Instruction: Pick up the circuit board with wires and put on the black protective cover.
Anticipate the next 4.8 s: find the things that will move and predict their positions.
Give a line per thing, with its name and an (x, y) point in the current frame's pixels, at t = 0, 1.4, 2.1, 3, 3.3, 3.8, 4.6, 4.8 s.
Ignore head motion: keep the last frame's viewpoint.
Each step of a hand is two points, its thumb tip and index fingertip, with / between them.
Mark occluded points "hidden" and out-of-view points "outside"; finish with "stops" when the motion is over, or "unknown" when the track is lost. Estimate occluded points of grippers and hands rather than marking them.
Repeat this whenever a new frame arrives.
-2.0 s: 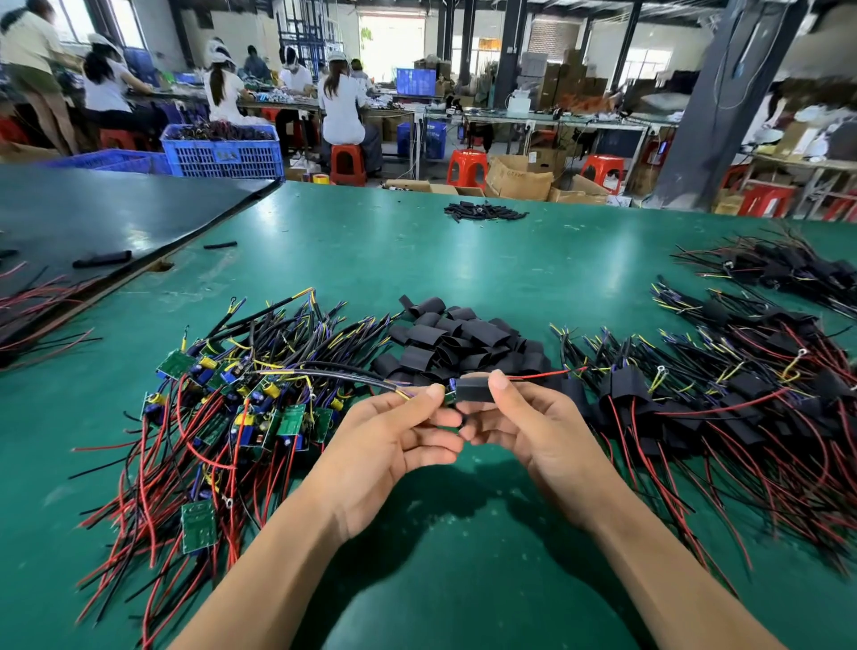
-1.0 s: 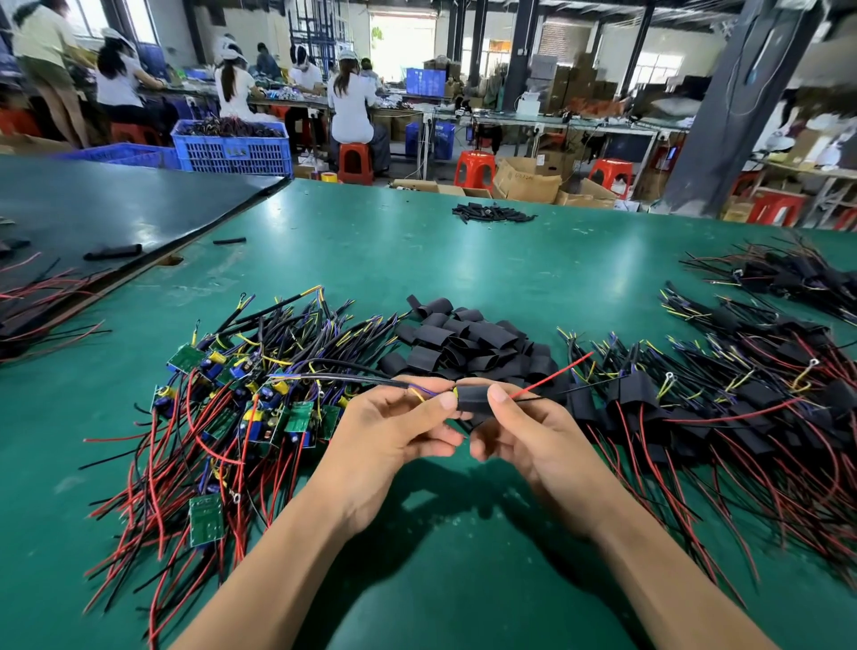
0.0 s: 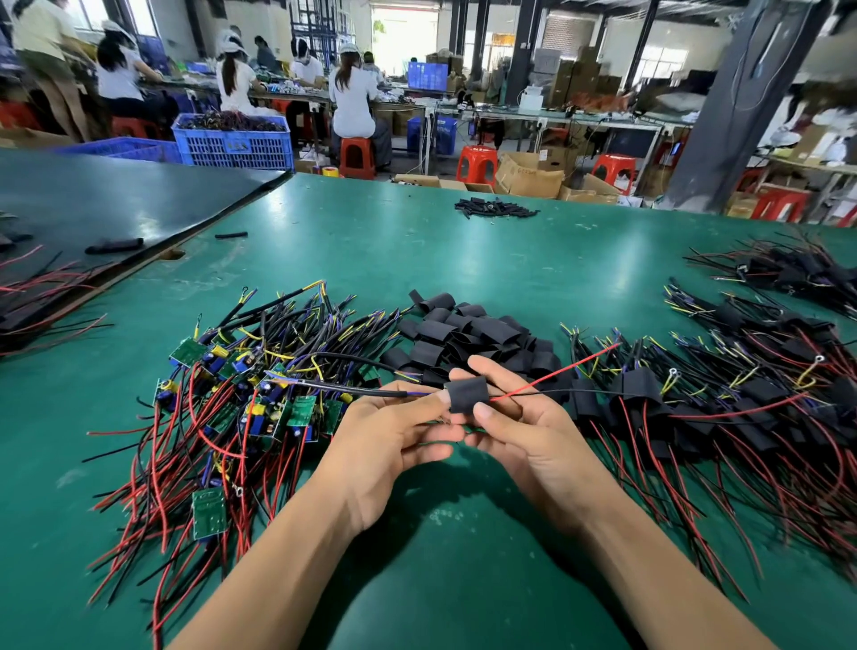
circuit board with wires: hidden hidden hidden (356, 386) (387, 388) (454, 358) (460, 442) (457, 472)
left hand: (450, 399)/(449, 400) (475, 445)/(478, 454) (405, 411)/(365, 351) (466, 413)/(454, 338) (491, 440)/(488, 369) (458, 419)/(476, 411) (491, 433)/(498, 446) (472, 429)/(485, 457)
right hand: (470, 412)/(460, 370) (547, 372)/(511, 389) (468, 410)/(458, 429) (462, 415)/(452, 395) (495, 376)/(477, 361) (557, 354)/(520, 353) (540, 353)/(512, 376) (537, 356)/(505, 378)

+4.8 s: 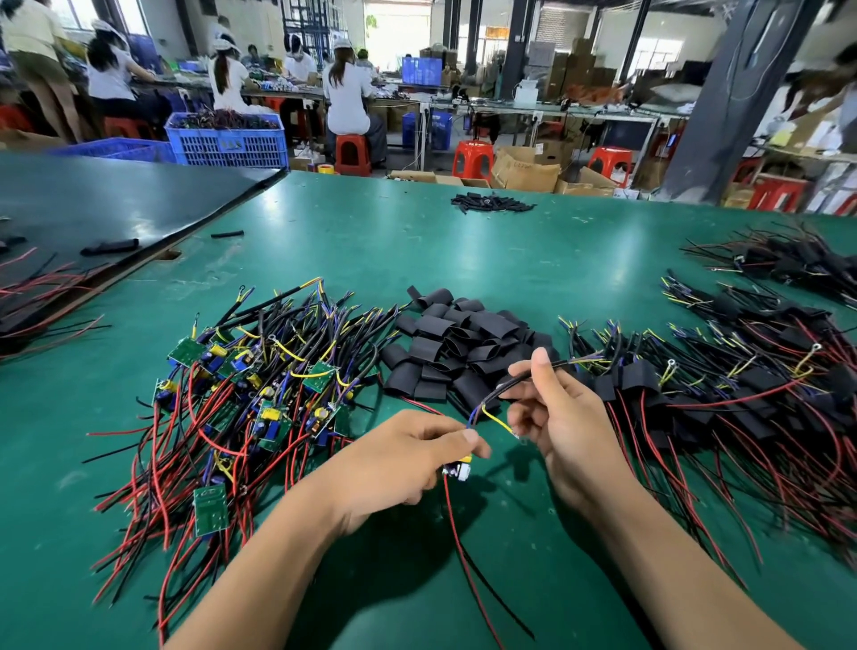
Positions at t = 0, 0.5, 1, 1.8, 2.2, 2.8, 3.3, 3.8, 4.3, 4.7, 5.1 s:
circuit board with wires: (458, 466) (444, 356) (423, 382) (398, 386) (402, 388) (413, 393) (404, 381) (395, 363) (425, 363) (447, 367) (449, 372)
black protective sleeve: hidden hidden (486, 412) (540, 354) (547, 353) (545, 356) (516, 375) (521, 372) (496, 369) (487, 369) (486, 372)
left hand: (472, 423)/(486, 451) (426, 353)/(455, 339) (404, 375)/(427, 369) (378, 378)/(400, 381) (382, 381)/(407, 383) (393, 380)/(415, 389) (385, 369)/(405, 373) (375, 351)/(398, 355) (414, 363)/(426, 355) (442, 375)/(452, 362) (442, 375)/(454, 365)
right hand: (535, 349)/(504, 372) (488, 411)/(483, 389) (479, 426)/(492, 409) (546, 361)/(565, 339) (555, 356)/(576, 344) (554, 357)/(570, 345) (523, 372)/(536, 352) (526, 369)/(536, 348) (508, 379)/(519, 349) (497, 381)/(510, 355) (495, 385)/(517, 338)

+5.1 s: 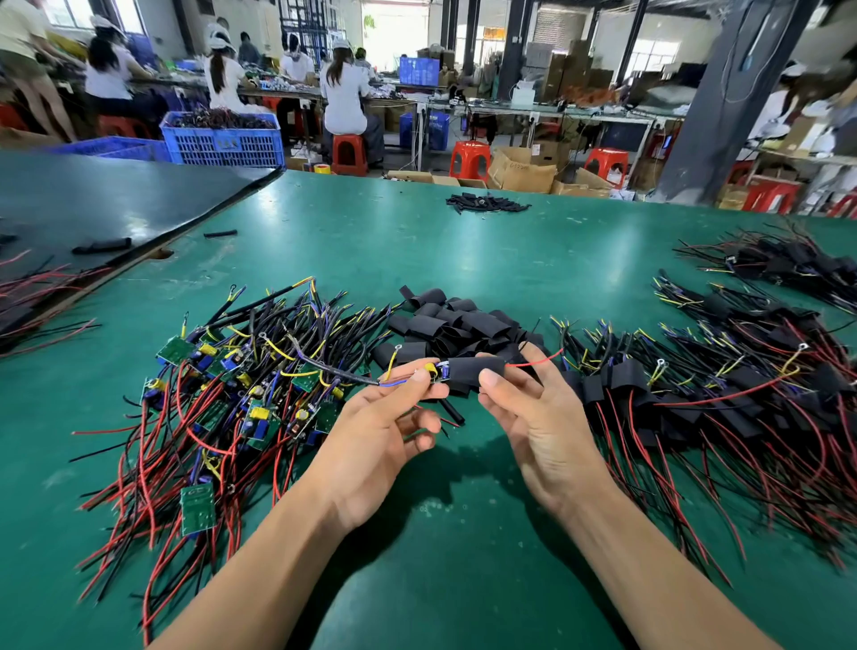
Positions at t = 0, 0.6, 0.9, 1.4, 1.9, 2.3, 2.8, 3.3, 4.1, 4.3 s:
black protective sleeve: (475, 371) (468, 374) (470, 376) (463, 378) (462, 381) (463, 378) (452, 380) (445, 375) (450, 374) (456, 372)
left hand: (431, 374)/(443, 364) (426, 374)/(440, 372) (427, 377)/(440, 378) (423, 384)/(432, 376) (430, 386)/(434, 380) (427, 380)/(430, 362) (426, 386)/(424, 376) (420, 382)/(423, 375) (424, 385)/(420, 385) (431, 388)/(422, 394)
right hand: (483, 384)/(507, 338) (476, 382)/(480, 354) (483, 376)/(476, 358) (486, 375)/(478, 365) (475, 384)/(475, 365) (462, 388)/(465, 372) (473, 379)/(470, 357) (461, 381)/(443, 361) (475, 373)/(459, 364) (482, 371)/(463, 350)

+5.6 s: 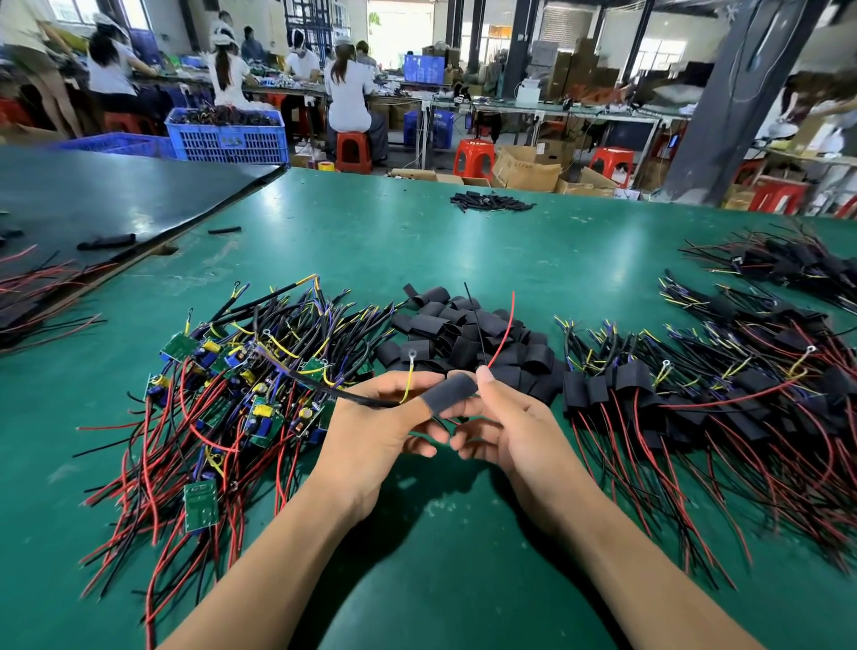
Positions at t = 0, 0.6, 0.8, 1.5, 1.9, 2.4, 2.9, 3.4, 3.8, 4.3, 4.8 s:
circuit board with wires: (447, 393) (459, 402) (458, 397) (463, 390) (462, 390) (464, 390) (453, 388) (457, 388) (456, 403) (483, 367) hidden
black protective sleeve: (449, 393) (462, 402) (460, 397) (465, 390) (464, 390) (466, 390) (455, 388) (458, 388) (457, 403) (484, 367) hidden
left hand: (464, 403)/(450, 388) (454, 408)/(458, 398) (437, 406)/(433, 410) (439, 398)/(439, 403) (436, 398)/(442, 403) (436, 400)/(443, 396) (433, 389)/(427, 386) (439, 389)/(428, 381) (446, 399)/(439, 387) (433, 379)/(437, 370) (468, 437)/(474, 444)
right hand: (472, 376)/(440, 390) (443, 414)/(437, 395) (460, 400)/(455, 387) (468, 385)/(479, 369) (474, 387)/(483, 380) (485, 381)/(487, 381) (471, 388)/(472, 383) (474, 388)/(479, 384) (453, 392)/(433, 423) (499, 359)/(473, 393) (591, 353)/(534, 358)

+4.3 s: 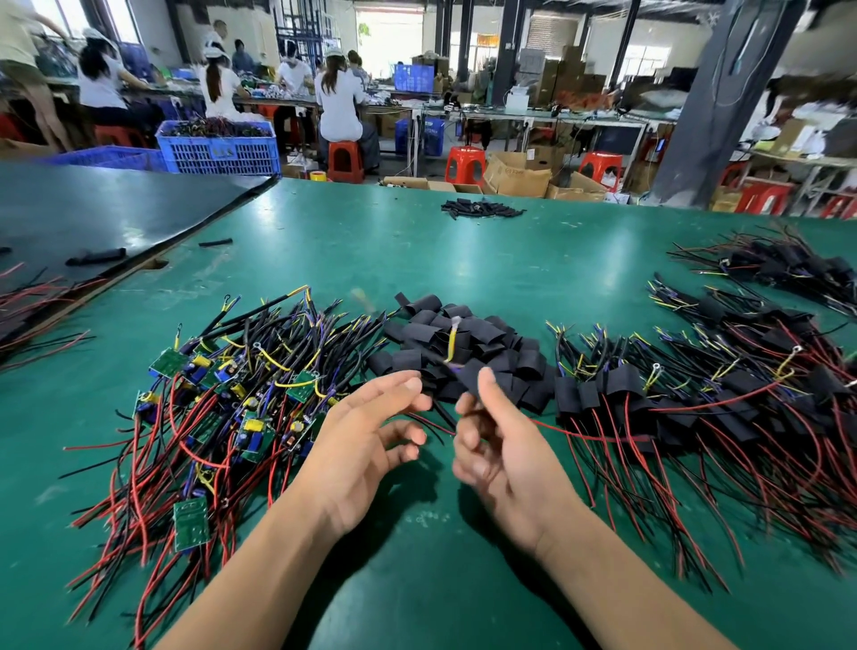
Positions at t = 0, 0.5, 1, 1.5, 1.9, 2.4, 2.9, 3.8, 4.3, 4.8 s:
circuit board with wires: hidden hidden hidden hidden (392, 421) (409, 413) (425, 399) (479, 473) (433, 397) (454, 461)
left hand: (423, 390)/(427, 380) (460, 446)/(466, 454) (415, 422)/(399, 381) (368, 407)/(378, 380) (429, 395)/(434, 355) (455, 397)/(474, 398) (442, 398)/(453, 433) (485, 446)/(503, 443) (430, 389)/(438, 374) (463, 438)/(482, 429)
right hand: (488, 368)/(463, 403) (581, 360)/(524, 366) (447, 419)/(442, 436) (448, 419)/(442, 433) (435, 424)/(427, 408) (455, 446)/(441, 413) (494, 369)/(457, 371) (486, 369)/(450, 387) (475, 420)/(473, 401) (482, 421)/(493, 375)

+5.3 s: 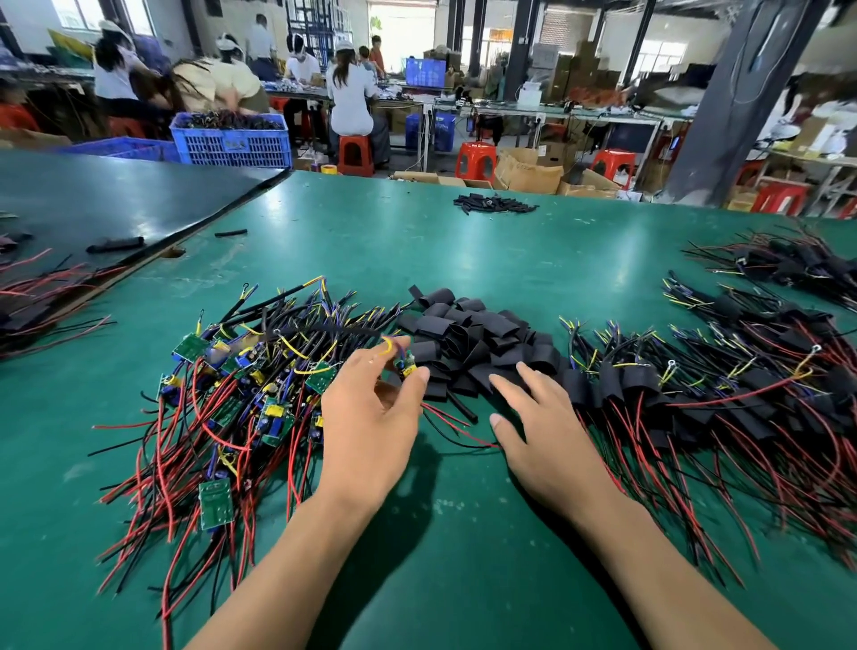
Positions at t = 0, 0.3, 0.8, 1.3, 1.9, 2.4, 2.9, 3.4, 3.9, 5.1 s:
circuit board with wires: (406, 366) (389, 380) (395, 377) (356, 354) (359, 352) (350, 349) (343, 347) (352, 345) (362, 349) (434, 375)
black protective sleeve: hidden hidden (480, 403) (486, 402) (505, 384) (503, 373) (514, 371) (504, 373) (512, 371) (475, 386)
left hand: (418, 368)/(415, 346) (405, 380)/(404, 378) (409, 375)/(406, 363) (366, 346)/(362, 327) (376, 355)/(362, 330) (366, 349)/(353, 334) (361, 345)/(347, 331) (372, 347)/(358, 331) (381, 351)/(369, 335) (422, 368)/(428, 374)
right hand: (495, 412)/(496, 370) (494, 414)/(497, 401) (491, 422)/(486, 400) (503, 402)/(494, 385) (488, 401)/(504, 377) (521, 369)/(516, 372) (520, 373)/(517, 381) (510, 372)/(508, 381) (517, 372)/(511, 377) (489, 379)/(472, 390)

